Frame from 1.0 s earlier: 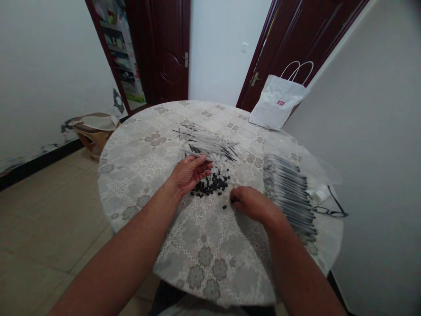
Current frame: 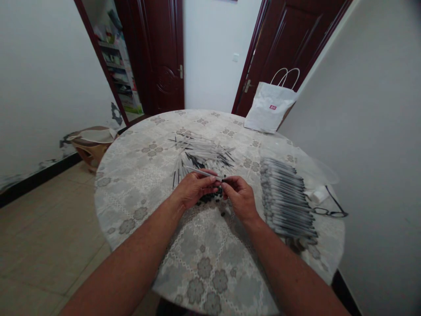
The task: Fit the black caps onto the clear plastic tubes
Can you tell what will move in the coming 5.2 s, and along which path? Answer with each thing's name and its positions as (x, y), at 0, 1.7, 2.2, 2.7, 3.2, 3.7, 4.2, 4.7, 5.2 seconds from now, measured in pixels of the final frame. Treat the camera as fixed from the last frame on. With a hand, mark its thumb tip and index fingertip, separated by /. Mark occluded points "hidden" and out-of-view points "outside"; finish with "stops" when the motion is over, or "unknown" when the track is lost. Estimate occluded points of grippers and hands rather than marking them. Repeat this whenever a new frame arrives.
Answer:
clear plastic tube: (206, 175) (205, 174) (204, 174) (203, 174) (207, 175) (211, 175) (226, 175) (221, 182) (219, 173)
left hand: (216, 179)/(216, 175) (220, 182)/(218, 179) (221, 182)/(219, 180) (220, 181)/(219, 179) (221, 183)/(220, 182) (216, 177)/(216, 176) (214, 186)/(217, 183) (216, 187)/(219, 185) (220, 190)/(225, 186)

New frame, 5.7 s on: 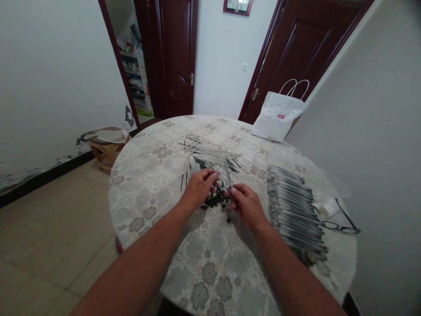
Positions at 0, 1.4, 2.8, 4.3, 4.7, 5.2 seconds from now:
clear plastic tube: (228, 174) (218, 179) (286, 188) hidden hidden hidden
thin pen refill: hidden hidden hidden (232, 171) (233, 178) (220, 186)
left hand: (219, 175)/(220, 176) (210, 167)/(210, 168) (213, 170)/(211, 170) (192, 163)/(192, 161) (175, 160)/(175, 158) (185, 184)/(183, 182)
right hand: (232, 189)/(232, 189) (231, 190)/(231, 193) (298, 194)/(292, 191) (242, 177)/(241, 177) (244, 187)/(243, 186) (227, 198)/(225, 197)

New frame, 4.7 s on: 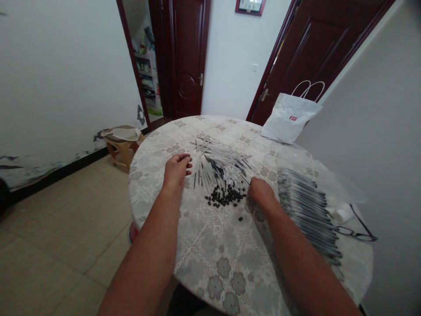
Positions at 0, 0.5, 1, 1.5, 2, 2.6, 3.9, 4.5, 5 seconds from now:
clear plastic tube: hidden hidden hidden hidden hidden (210, 176) (213, 175) (225, 183) (221, 180)
thin pen refill: (244, 178) (232, 185) (232, 185) (236, 184) (237, 182) (231, 189) (230, 189) (235, 189) hidden
left hand: (191, 158)/(190, 156) (198, 181)/(196, 179) (217, 186)/(216, 186) (210, 186)/(215, 181) (214, 187)/(217, 184) (210, 170)/(207, 171) (215, 170)/(212, 171) (231, 184)/(226, 182) (228, 181)/(228, 181)
right hand: (255, 187)/(254, 186) (239, 196)/(237, 195) (238, 197)/(236, 196) (241, 195)/(238, 195) (243, 193)/(239, 191) (237, 199)/(233, 196) (238, 200)/(234, 197) (243, 194)/(241, 189) (244, 195)/(240, 198)

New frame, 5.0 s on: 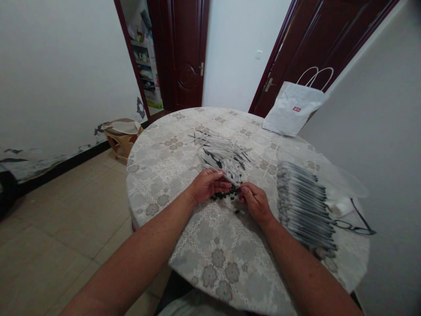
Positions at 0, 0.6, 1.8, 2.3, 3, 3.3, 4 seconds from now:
small black cap: (237, 212) (235, 207) (235, 181) stops
left hand: (223, 174)/(224, 174) (214, 167)/(215, 167) (227, 177)/(223, 173) stops
right hand: (240, 188)/(236, 192) (237, 210)/(235, 211) (238, 185)/(236, 182) stops

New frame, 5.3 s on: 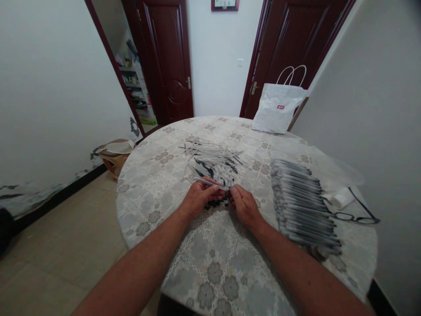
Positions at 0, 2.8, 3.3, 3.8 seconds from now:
clear plastic tube: (212, 183) hidden (227, 174) (223, 179)
left hand: (220, 187)/(217, 186) (226, 191)/(227, 190) (214, 171)/(216, 166) (205, 171)/(203, 168)

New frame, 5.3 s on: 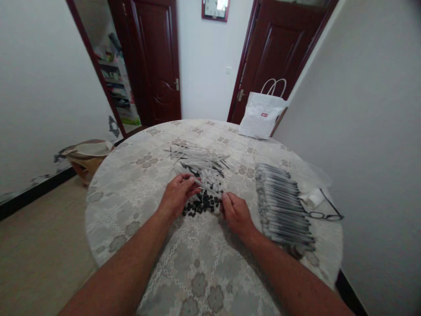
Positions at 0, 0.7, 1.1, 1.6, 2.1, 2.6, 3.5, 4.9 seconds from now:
clear plastic tube: (207, 188) (223, 193) (276, 178) hidden hidden hidden hidden hidden
clear plastic tube: hidden hidden hidden hidden hidden hidden (191, 183) (183, 175)
left hand: (196, 178)/(194, 177) (211, 193)/(208, 191) (200, 182)/(197, 183) (196, 180)/(194, 182) (187, 179)/(189, 177) (185, 179)/(188, 177) (189, 176)/(189, 180) (183, 173)/(184, 175)
right hand: (224, 195)/(221, 209) (241, 197)/(236, 196) (290, 180)/(287, 179) (276, 178)/(273, 176) (222, 185)/(222, 184) (202, 191)/(204, 190) (231, 180)/(230, 179) (227, 182)/(229, 183)

